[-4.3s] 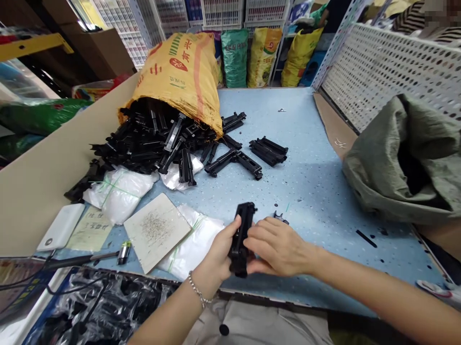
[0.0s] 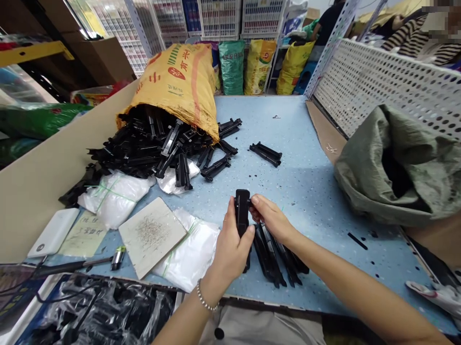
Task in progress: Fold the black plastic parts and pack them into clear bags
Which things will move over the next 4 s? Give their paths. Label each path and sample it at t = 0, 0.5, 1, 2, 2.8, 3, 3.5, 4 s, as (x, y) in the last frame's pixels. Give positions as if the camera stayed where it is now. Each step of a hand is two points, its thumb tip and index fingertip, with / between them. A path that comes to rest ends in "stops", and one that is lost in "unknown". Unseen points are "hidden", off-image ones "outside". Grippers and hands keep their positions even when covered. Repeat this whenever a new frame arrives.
black plastic part: (243, 222) (224, 220) (256, 247) stops
black plastic part: (266, 153) (266, 153) (265, 159) (227, 237) (246, 257) (251, 262) (200, 273) (190, 257)
left hand: (250, 225)/(232, 199) (229, 216)/(223, 200) (245, 231)/(240, 214) (233, 222)/(223, 204) unknown
right hand: (255, 200)/(253, 214) (247, 207)/(249, 215) (268, 164)/(267, 166) (239, 260)/(244, 259) (278, 269)/(277, 240) (259, 284)/(254, 260) (224, 274)/(218, 265) (215, 262)/(215, 258)

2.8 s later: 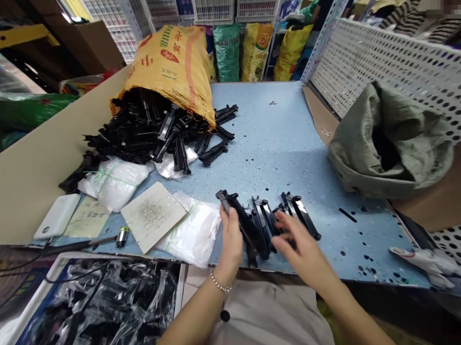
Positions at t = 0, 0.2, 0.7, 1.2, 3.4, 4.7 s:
black plastic part: (261, 222) (261, 222) (261, 222) (261, 222) (239, 230) (208, 231)
black plastic part: (242, 219) (247, 225) (192, 235) (182, 222) hidden hidden
clear plastic bag: hidden hidden (194, 236) (191, 237) (156, 293) hidden
right hand: (273, 236)/(273, 213) (256, 249)/(252, 231) (224, 241)/(218, 235) (215, 232)/(215, 230) (245, 237)/(241, 223) (211, 235)/(205, 229)

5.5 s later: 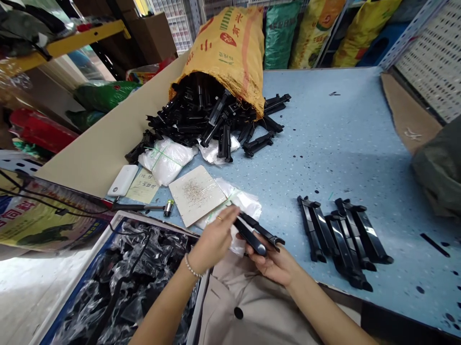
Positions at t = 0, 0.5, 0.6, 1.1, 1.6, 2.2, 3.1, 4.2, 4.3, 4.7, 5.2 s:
black plastic part: (347, 249) (347, 249) (347, 249) (347, 249) (347, 249) (347, 249) (347, 249) (344, 251) (334, 253) (293, 227) (259, 213)
black plastic part: (316, 229) (316, 229) (314, 223) (293, 236) (286, 220) (249, 210) (243, 241) hidden hidden hidden hidden
black plastic part: (255, 233) (166, 298) hidden hidden hidden hidden hidden hidden hidden hidden hidden
clear plastic bag: (236, 230) (160, 281) hidden hidden hidden hidden hidden hidden hidden hidden hidden
clear plastic bag: hidden hidden hidden hidden (238, 222) (232, 228) (228, 228) hidden hidden hidden hidden
clear plastic bag: hidden hidden hidden hidden hidden hidden hidden hidden hidden (243, 222) (236, 229)
left hand: (226, 231)/(241, 208) (175, 313)/(187, 305) unknown
right hand: (252, 234)/(244, 239) (270, 252)/(258, 239) (303, 229)/(300, 217) (306, 239)/(302, 223) (287, 230)/(274, 229) (251, 220)/(243, 220) (256, 247)/(245, 260) (345, 232)/(318, 226) (340, 230)/(316, 226) (302, 232)/(294, 221) (259, 226)/(250, 229)

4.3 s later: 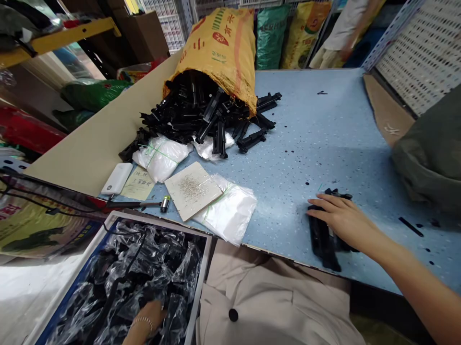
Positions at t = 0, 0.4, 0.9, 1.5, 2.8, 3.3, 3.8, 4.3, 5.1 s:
black plastic part: (346, 201) (346, 201) (346, 201) (346, 201) (344, 219) (301, 213) (260, 190) (247, 220) hidden
black plastic part: (323, 236) (285, 212) (252, 195) (247, 223) hidden hidden hidden hidden hidden
clear plastic bag: hidden (238, 213) (232, 220) (231, 220) (168, 282) hidden hidden hidden hidden
right hand: (329, 216)/(307, 214) (294, 219)/(287, 211) (253, 214)/(246, 218) (252, 234)/(243, 241) (348, 227)/(347, 230) (301, 222)/(291, 219) (258, 206)/(252, 208) (249, 230)/(240, 238) (263, 232)/(257, 229)

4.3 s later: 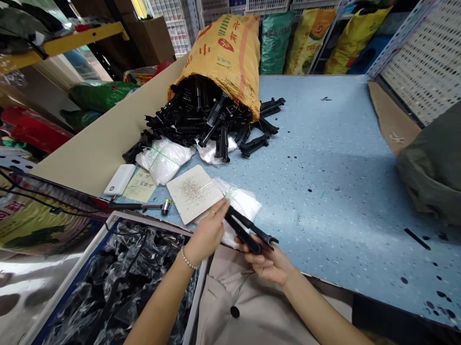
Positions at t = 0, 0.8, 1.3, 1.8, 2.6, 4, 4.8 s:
black plastic part: (254, 145) (254, 145) (254, 145) (252, 149) (275, 203) (305, 229) (305, 229)
black plastic part: (268, 127) (268, 127) (268, 127) (268, 127) (268, 127) (286, 196) (290, 201)
right hand: (250, 236)/(241, 244) (264, 239)/(258, 235) (268, 226)/(262, 225) (255, 147)/(254, 147) (299, 191)/(291, 203) (294, 163)/(291, 166) (274, 127)/(271, 125)

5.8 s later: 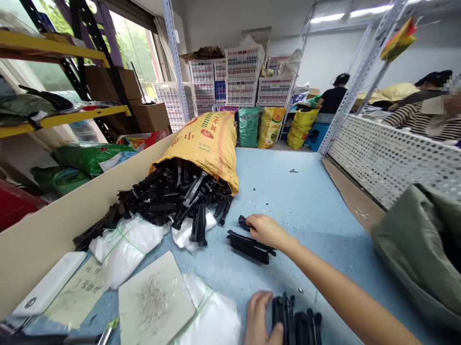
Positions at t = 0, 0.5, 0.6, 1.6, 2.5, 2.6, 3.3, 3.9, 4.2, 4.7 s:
black plastic part: (283, 319) outside outside outside outside outside outside outside outside outside
black plastic part: (251, 248) (236, 297) (236, 315) (254, 344) outside stops
black plastic part: (252, 228) (264, 242) (264, 242) (264, 242) outside outside outside outside stops
black plastic part: (199, 224) (199, 224) (199, 224) (199, 224) (199, 224) (199, 224) (199, 224) (203, 216) (211, 227) outside
left hand: (281, 330)/(273, 298) (239, 289)/(244, 279) (244, 307)/(239, 285) (253, 317)/(250, 308) outside/(268, 306) outside/(267, 304) (262, 337)/(253, 304) (222, 241)/(216, 228) (219, 246)/(213, 231) outside/(283, 339)
right hand: (254, 233)/(249, 231) (249, 295)/(241, 287) (252, 311)/(245, 308) (265, 322)/(269, 333) (295, 313)/(293, 316) (298, 310)/(295, 317) outside/(313, 339) outside/(329, 337) outside/(321, 340) outside/(290, 331)

